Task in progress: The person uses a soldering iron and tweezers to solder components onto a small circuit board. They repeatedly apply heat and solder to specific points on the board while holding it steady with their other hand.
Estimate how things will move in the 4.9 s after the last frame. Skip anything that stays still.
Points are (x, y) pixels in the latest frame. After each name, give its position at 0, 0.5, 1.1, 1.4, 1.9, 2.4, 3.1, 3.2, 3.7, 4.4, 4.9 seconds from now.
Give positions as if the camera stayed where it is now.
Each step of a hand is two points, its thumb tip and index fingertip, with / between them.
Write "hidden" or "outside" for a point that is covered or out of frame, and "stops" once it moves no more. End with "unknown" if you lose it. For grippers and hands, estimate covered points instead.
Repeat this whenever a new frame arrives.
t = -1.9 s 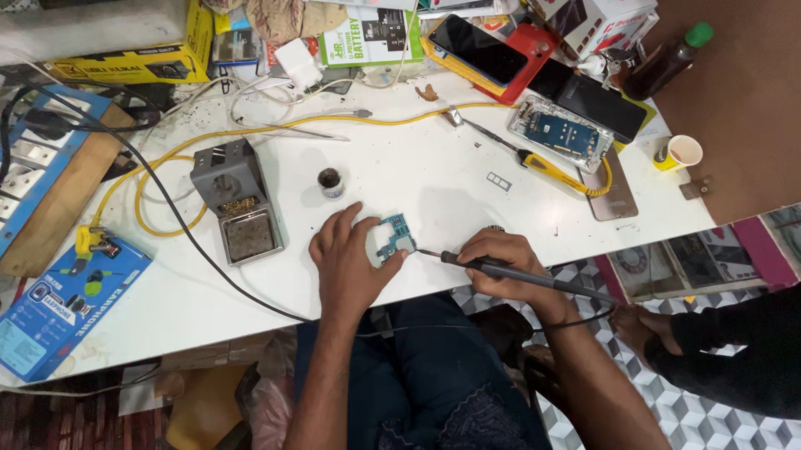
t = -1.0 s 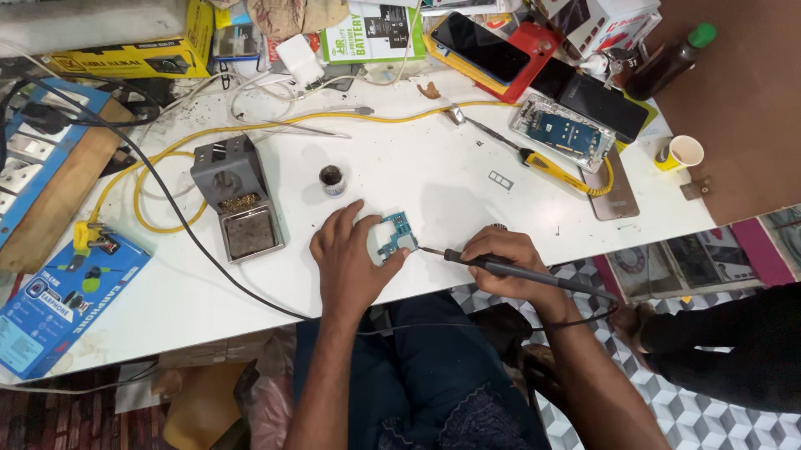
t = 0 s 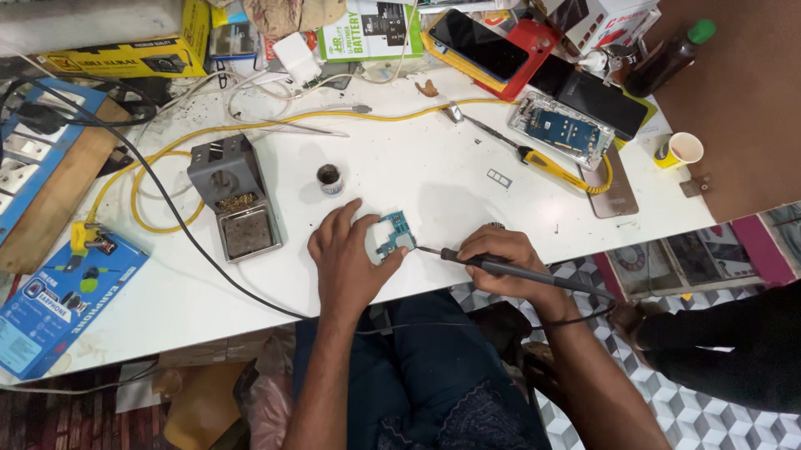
dark grey soldering iron: (507, 269) (506, 269) (518, 251) (541, 222) (545, 224) (539, 223) (527, 227) (523, 228) (400, 272) (297, 254) (298, 249)
left hand: (405, 254)/(377, 220) (404, 253)/(376, 221) (404, 255)/(376, 219) (404, 254)/(379, 221) (404, 254)/(377, 221) (396, 247)/(373, 218) (366, 241)/(356, 220) (344, 237)/(332, 219) (216, 228)/(199, 207) (242, 231)/(214, 217) (245, 234)/(216, 218)
right hand: (470, 269)/(463, 257) (471, 270)/(464, 258) (485, 251)/(483, 244) (543, 217)/(528, 207) (550, 216)/(529, 211) (540, 220)/(526, 208) (513, 225)/(512, 212) (505, 227)/(505, 214) (371, 265)/(366, 242) (249, 239)/(252, 221) (255, 246)/(251, 218)

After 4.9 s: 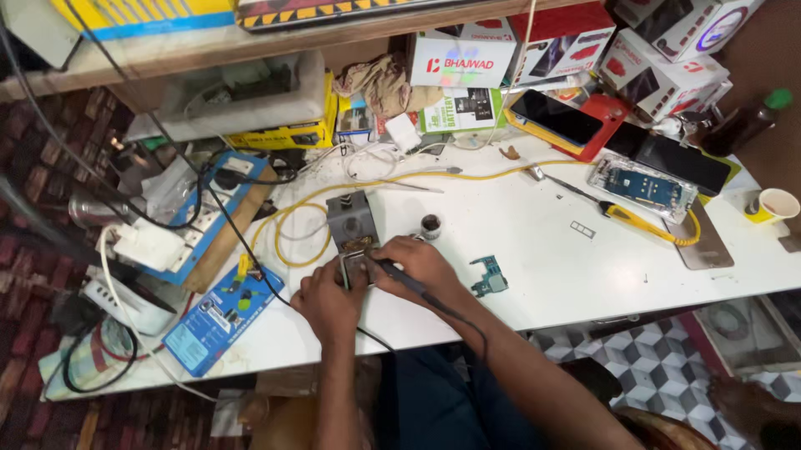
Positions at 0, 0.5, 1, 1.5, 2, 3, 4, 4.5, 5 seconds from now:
dark grey soldering iron: (412, 285) (408, 299) (412, 282) (417, 284) (418, 288) (410, 280) (493, 251) (483, 248) (417, 275)
right hand: (379, 280)/(377, 258) (392, 289)/(376, 272) (382, 273)/(386, 258) (383, 271)/(387, 257) (385, 279)/(386, 260) (378, 277)/(377, 258) (494, 237)/(475, 246) (480, 237)/(466, 234) (381, 269)/(389, 260)

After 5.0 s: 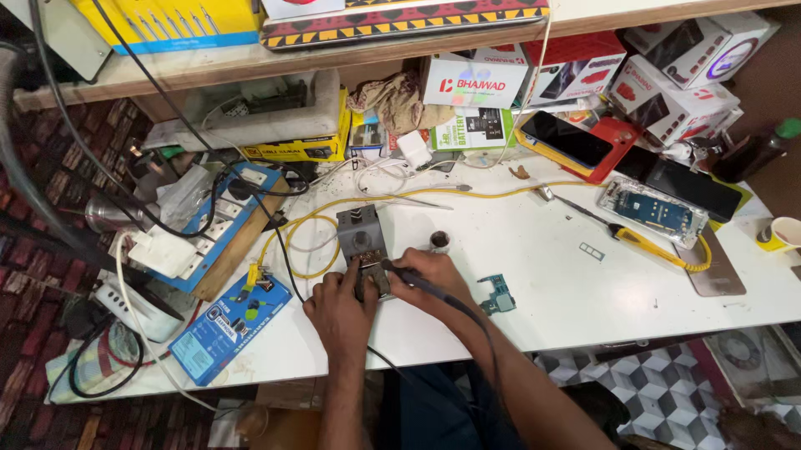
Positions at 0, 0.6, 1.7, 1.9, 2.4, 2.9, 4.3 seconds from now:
dark grey soldering iron: (425, 286) (421, 288) (603, 314) (613, 316) (598, 302) (604, 312) (608, 322)
left hand: (369, 282)/(356, 261) (371, 284)/(358, 262) (369, 285)/(356, 267) (367, 291)/(356, 273) (417, 307)/(405, 283) (497, 326)/(477, 279) (498, 316)/(481, 283)
right hand: (390, 280)/(398, 271) (388, 279)/(394, 268) (608, 313)/(596, 309) (609, 323)/(594, 312) (563, 310)/(558, 299) (560, 314)/(564, 305) (565, 318)/(565, 310)

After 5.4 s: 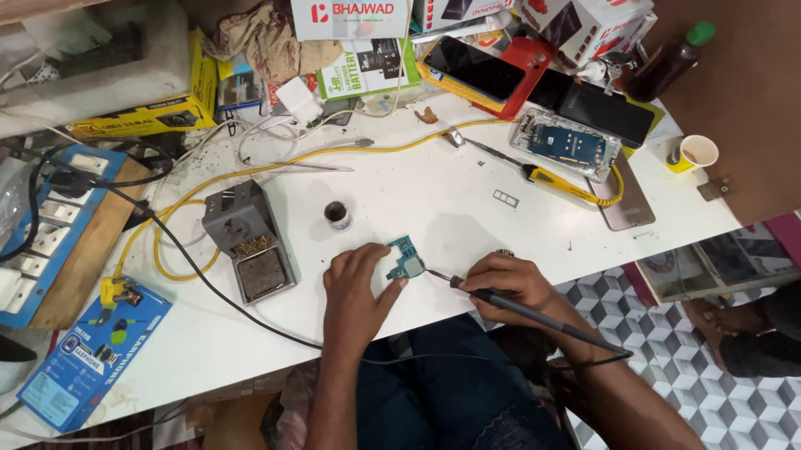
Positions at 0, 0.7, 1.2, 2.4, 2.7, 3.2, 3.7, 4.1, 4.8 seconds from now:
dark grey soldering iron: (516, 307) (514, 308) (515, 306) (527, 275) (526, 274) (527, 268) (508, 272) (476, 280) (467, 285)
small round flux jar: (337, 215) (337, 215) (337, 215) (333, 217) (372, 240) (386, 250) (389, 248) (386, 243) (393, 245)
left hand: (405, 282)/(386, 250) (406, 282)/(387, 251) (406, 282)/(387, 250) (353, 220)/(305, 192) (385, 248)/(354, 221) (391, 262)/(375, 241) (393, 258)/(378, 237) (389, 256)/(375, 232) (391, 261)/(382, 233)
right hand: (474, 304)/(464, 288) (472, 305)/(461, 292) (473, 304)/(464, 291) (485, 277)/(484, 266) (488, 275)/(486, 265) (495, 269)/(490, 262) (464, 263)/(463, 255) (434, 263)/(442, 256) (413, 257)/(421, 252)

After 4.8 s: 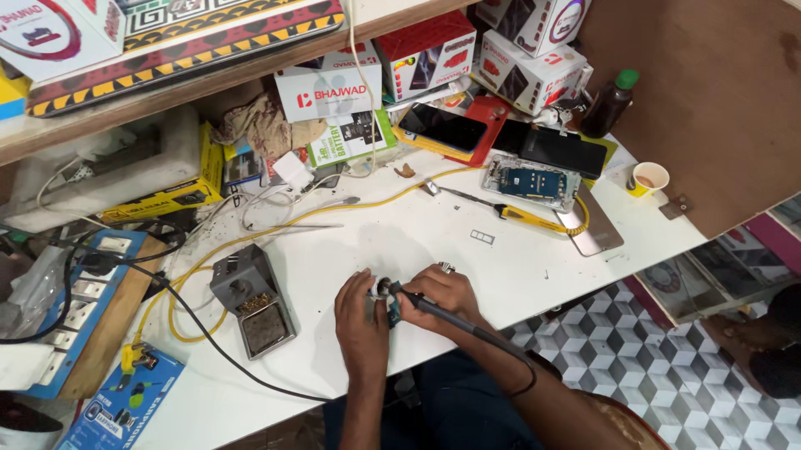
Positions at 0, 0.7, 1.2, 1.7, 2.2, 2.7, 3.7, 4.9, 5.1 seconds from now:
dark grey soldering iron: (451, 318) (453, 311) (445, 313) (454, 293) (487, 280) (500, 289) (506, 311) stops
small round flux jar: (382, 288) (377, 287) (377, 287) (372, 287) (354, 282) (339, 270) stops
left hand: (382, 302)/(370, 277) (379, 298)/(364, 275) (378, 300)/(364, 276) (373, 299)/(358, 276) (372, 287)/(345, 276) (361, 305)/(339, 292) (397, 324)/(384, 311) stops
right hand: (399, 297)/(406, 291) (402, 296)/(407, 289) (395, 296)/(402, 287) (409, 287)/(413, 284) (476, 274)/(467, 282) (472, 296)/(466, 288) (460, 322)/(454, 308) stops

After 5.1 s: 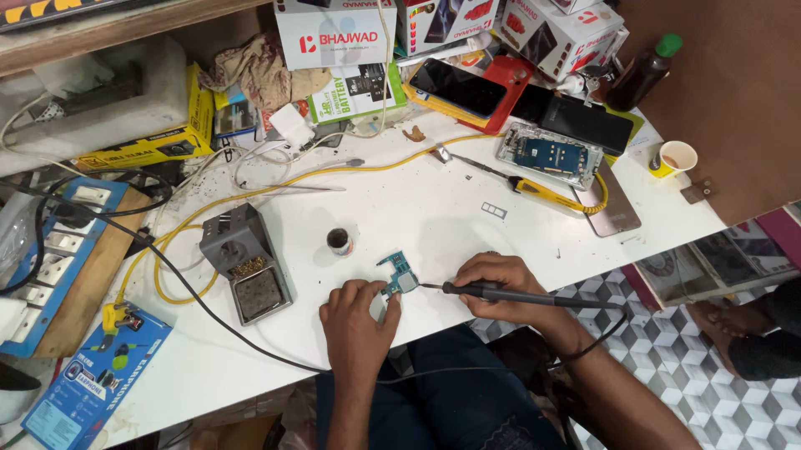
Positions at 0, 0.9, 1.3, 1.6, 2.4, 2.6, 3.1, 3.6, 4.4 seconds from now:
dark grey soldering iron: (511, 295) (511, 294) (511, 294) (524, 258) (531, 254) (529, 255) (531, 249) (524, 252) (506, 280)
metal tweezers: (307, 189) (307, 189) (307, 189) (307, 189) (319, 189) (310, 195) (312, 194) (355, 245) (362, 270)
left hand: (397, 299)/(382, 287) (395, 299)/(381, 286) (395, 298)/(381, 286) (396, 301)/(382, 288) (305, 195)/(312, 184) (297, 187)/(302, 185) (298, 195)/(301, 192) (352, 249)/(335, 226) (378, 272)/(375, 263)
right hand: (462, 302)/(456, 287) (461, 301)/(455, 285) (463, 299)/(457, 285) (495, 252)/(487, 249) (523, 240)/(497, 236) (525, 238)/(500, 234) (525, 234)/(498, 230) (498, 247)/(489, 238) (463, 289)/(459, 278)

